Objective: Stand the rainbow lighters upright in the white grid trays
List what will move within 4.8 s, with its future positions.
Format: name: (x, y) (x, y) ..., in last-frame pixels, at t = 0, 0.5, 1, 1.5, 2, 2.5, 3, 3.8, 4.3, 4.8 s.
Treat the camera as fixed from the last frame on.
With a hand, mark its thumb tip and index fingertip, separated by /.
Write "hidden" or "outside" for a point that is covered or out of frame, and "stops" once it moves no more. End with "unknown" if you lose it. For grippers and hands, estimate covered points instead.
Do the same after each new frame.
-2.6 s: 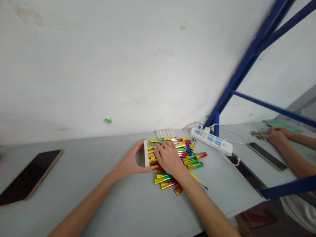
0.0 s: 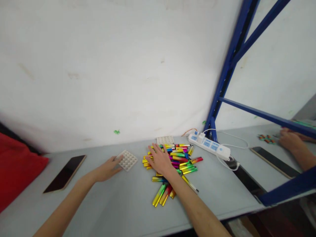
white grid tray: (127, 160) (148, 142) (148, 142) (144, 143) stops
white grid tray: (165, 140) (165, 140) (167, 140) (167, 140) (162, 141) (130, 183) (145, 180) (152, 178) (136, 176) (143, 169)
gold and silver lighter: hidden hidden hidden hidden hidden hidden (173, 146) (148, 147) (146, 150) (140, 154)
left hand: (124, 166)/(123, 157) (143, 147)/(144, 143) (144, 147)/(144, 145) (141, 148)/(141, 145) (140, 147)/(138, 139) (119, 192)/(121, 177) (133, 188)/(138, 175) (141, 188)/(143, 173) (125, 186)/(127, 175) (135, 178)/(135, 167)
right hand: (146, 157)/(147, 147) (150, 155)/(152, 149) (173, 139)/(175, 138) (173, 138)/(175, 136) (171, 137)/(169, 137) (152, 160)/(151, 157) (172, 147)/(170, 148) (147, 138)/(152, 145) (141, 144)/(147, 151) unknown

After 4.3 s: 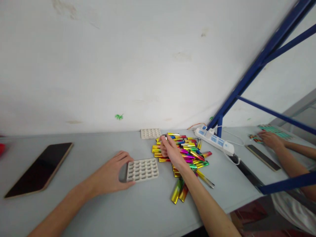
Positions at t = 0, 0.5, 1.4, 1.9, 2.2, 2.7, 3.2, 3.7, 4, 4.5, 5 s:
white grid tray: (143, 169) (149, 161) (149, 164) (147, 165) (147, 165) (150, 162) (151, 162) (150, 162) (150, 162) stops
gold and silver lighter: (164, 142) (155, 146) (139, 153) stops
magenta and gold lighter: hidden hidden hidden hidden hidden hidden (186, 147) (164, 137) (157, 139) (158, 148) (150, 148)
left hand: (131, 180)/(133, 168) (142, 171)/(140, 159) (140, 176)/(139, 159) stops

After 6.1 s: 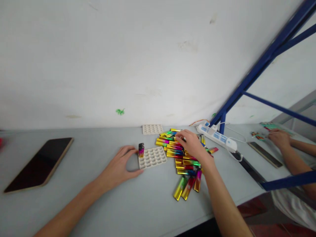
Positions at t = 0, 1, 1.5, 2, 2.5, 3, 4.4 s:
white grid tray: (153, 157) (152, 157) (152, 157) (151, 158) (150, 159) (149, 159) (144, 162)
gold and silver lighter: hidden (192, 136) (161, 133) (156, 140) (156, 147) (156, 143) (141, 157)
right hand: (176, 137)/(174, 138) (189, 135)/(188, 137) (159, 122)/(160, 135) (151, 136)/(151, 138) (152, 134)/(154, 146) (148, 138)/(156, 151) (139, 161)/(144, 157)

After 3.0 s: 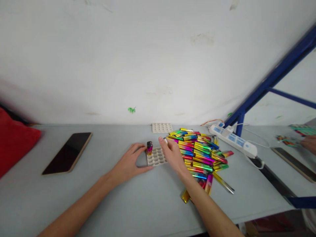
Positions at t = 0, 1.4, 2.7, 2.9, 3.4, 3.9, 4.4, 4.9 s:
gold and silver lighter: (165, 142) (150, 154) (149, 151) stops
gold metallic lighter: hidden hidden (186, 127) (183, 121) (172, 137) (170, 143) (162, 143) (154, 155)
right hand: (157, 136)/(165, 150) (148, 158)/(153, 155) (189, 127)/(188, 130) (184, 120)/(183, 124) (168, 131)/(168, 141) (162, 142)/(171, 151) (158, 144)/(162, 152) (148, 158)/(154, 160)

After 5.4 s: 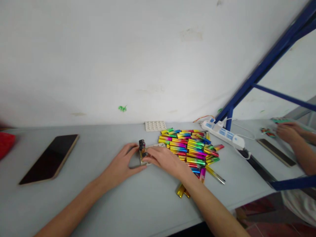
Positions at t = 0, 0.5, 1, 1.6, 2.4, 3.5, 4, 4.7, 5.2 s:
green and gold lighter: hidden hidden (171, 133) (174, 126) (174, 138) (151, 156) (145, 161) stops
right hand: (140, 161)/(145, 159) (161, 139)/(163, 143) (169, 137)/(172, 139) (171, 123)/(172, 127) (167, 127)/(172, 144) (143, 160)/(145, 156) (164, 139)/(165, 143) (180, 136)/(177, 134) (178, 136)/(176, 135)

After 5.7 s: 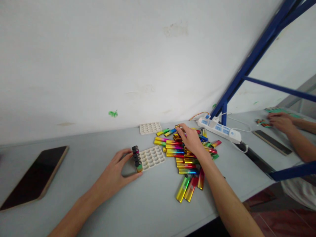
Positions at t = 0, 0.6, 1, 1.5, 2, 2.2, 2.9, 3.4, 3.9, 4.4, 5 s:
white grid tray: (151, 157) (151, 157) (151, 157) (151, 157) (151, 162) (152, 167) stops
blue and gold lighter: (179, 128) (174, 132) (165, 136) (165, 144) (158, 142) (154, 151) (145, 154) stops
red and gold lighter: hidden hidden hidden hidden hidden hidden hidden (175, 142) (172, 133) (163, 140) (163, 146)
left hand: (140, 169)/(136, 156) (140, 170)/(137, 155) (141, 169)/(137, 155) (140, 170)/(137, 155) (139, 174)/(139, 158) (138, 176)/(140, 159) (139, 177)/(140, 160) stops
right hand: (176, 129)/(174, 129) (166, 130)/(172, 137) (158, 135)/(160, 142) (155, 141)/(161, 151) (153, 142)/(155, 149) (148, 147)/(156, 155) (150, 153)/(150, 149) (171, 143)/(171, 143) (166, 134)/(168, 134) (159, 134)/(159, 144) (154, 146)/(162, 153)

